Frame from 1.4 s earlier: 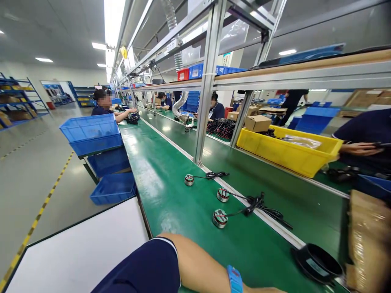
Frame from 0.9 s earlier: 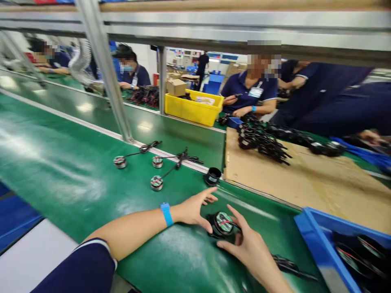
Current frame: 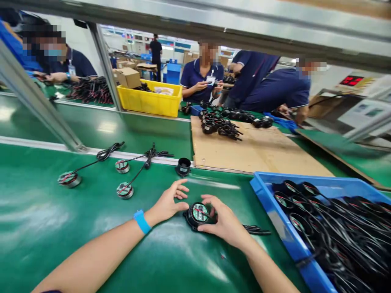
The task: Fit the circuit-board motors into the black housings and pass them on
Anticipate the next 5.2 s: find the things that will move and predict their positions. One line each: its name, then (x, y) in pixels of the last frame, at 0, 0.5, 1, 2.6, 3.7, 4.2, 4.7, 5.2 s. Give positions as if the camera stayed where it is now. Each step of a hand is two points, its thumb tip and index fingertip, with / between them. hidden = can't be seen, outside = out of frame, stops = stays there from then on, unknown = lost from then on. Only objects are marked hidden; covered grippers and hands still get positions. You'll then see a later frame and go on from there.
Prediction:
black housing with fitted motor and cable: (199, 215) (204, 206) (201, 207) hidden (225, 187) (216, 140) stops
round black housing: (183, 167) (183, 167) (183, 167) (183, 167) (183, 167) (183, 167) (183, 167) (186, 190)
left hand: (189, 205)/(188, 181) (179, 186)/(181, 179) (184, 190)/(184, 182) (174, 182)/(177, 177) (174, 179)/(177, 177) (179, 185)/(178, 180) (186, 179)/(173, 159) (189, 207)/(184, 183)
right hand: (198, 227)/(198, 202) (196, 215)/(202, 198) (196, 215)/(202, 194) unknown

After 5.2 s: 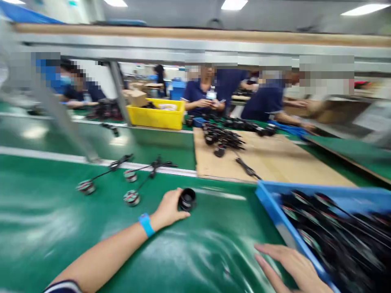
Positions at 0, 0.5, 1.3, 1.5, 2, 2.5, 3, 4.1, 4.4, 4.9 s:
round black housing: (187, 199) (187, 225) (189, 221) (189, 221) (189, 221) (191, 219) (187, 224) (185, 224) (191, 212) (188, 218)
circuit-board motor with cable: (132, 198) (129, 202) (151, 219) (178, 257) (190, 256) (211, 236) (199, 217) (191, 219) (191, 208) (189, 215)
left hand: (190, 217)/(185, 192) (134, 209)/(132, 190) (151, 232)/(152, 208) (180, 272)/(183, 237) (182, 255)/(177, 208) (190, 240)/(191, 203) (190, 238)/(193, 213) (195, 244)/(190, 211) (198, 240)/(194, 202) (195, 233)/(192, 203)
right hand: (272, 263)/(268, 251) (179, 226)/(176, 219) (180, 209)/(181, 204) unknown

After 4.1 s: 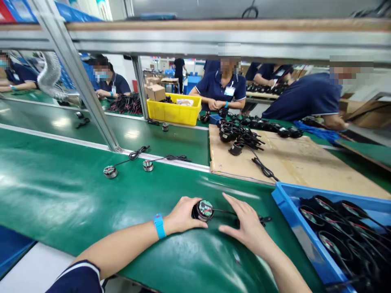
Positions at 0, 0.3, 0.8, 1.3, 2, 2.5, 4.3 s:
round black housing: (200, 212) (208, 201) (203, 206) (206, 205) (210, 208) (227, 157) (229, 143)
circuit-board motor with cable: (205, 209) (206, 198) (204, 204) (207, 204) (210, 207) (228, 154) (230, 141)
circuit-board motor with cable: (165, 127) (165, 127) (165, 127) (165, 127) (165, 127) (165, 127) (202, 133)
left hand: (209, 231)/(204, 201) (214, 226)/(211, 193) (210, 221)/(208, 194) (213, 223)/(213, 195) (213, 226)/(214, 200) (227, 162)/(227, 153) (210, 133)/(204, 128)
right hand: (220, 222)/(221, 201) (242, 231)/(244, 228) (233, 223)/(235, 220) (232, 215)/(234, 211) (234, 216)/(236, 210) (260, 169)/(258, 162) (218, 165)/(220, 159)

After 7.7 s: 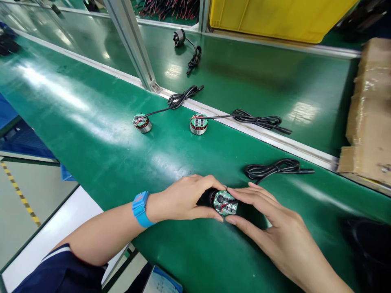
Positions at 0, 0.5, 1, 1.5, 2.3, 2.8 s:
circuit-board motor with cable: (225, 203) (225, 203) (222, 203) (221, 203) (256, 245) hidden
left hand: (227, 222)/(227, 192) (226, 222)/(228, 192) (220, 215)/(225, 193) (214, 248)/(234, 174) (204, 196)/(209, 146) outside/(378, 234)
right hand: (230, 216)/(228, 194) (230, 215)/(230, 197) (223, 215)/(228, 194) (204, 213)/(221, 189) (238, 263)/(264, 228) unknown

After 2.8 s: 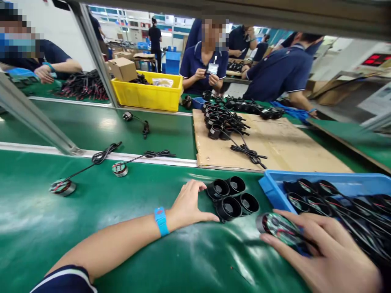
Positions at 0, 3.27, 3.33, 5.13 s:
circuit-board motor with cable: (276, 228) (177, 215) (179, 212) hidden
round black housing: (229, 209) (177, 219) (179, 214) hidden
left hand: (219, 225)/(206, 191) (183, 244)/(181, 204) (184, 240)/(181, 201) (183, 125)/(180, 120)

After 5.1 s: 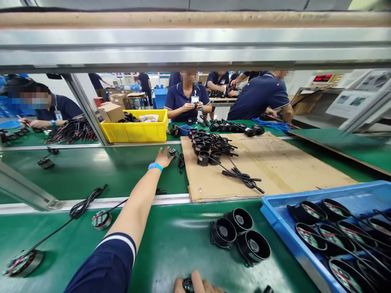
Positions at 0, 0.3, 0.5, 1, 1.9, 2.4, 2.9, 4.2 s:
circuit-board motor with cable: hidden hidden hidden (227, 272) (214, 177) stops
round black housing: hidden hidden hidden (226, 275) (213, 180) stops
round black housing: (223, 233) (223, 233) (223, 233) (223, 233) (223, 233) (223, 233) (223, 233) outside
circuit-board motor with cable: (172, 152) (176, 153) (173, 153) (162, 202) (150, 280) outside hidden outside
left hand: (172, 156)/(169, 151) (179, 153)/(177, 150) (177, 151)/(174, 149) (163, 209)/(160, 186) outside/(154, 246) outside/(150, 238) (234, 286)/(210, 217) outside

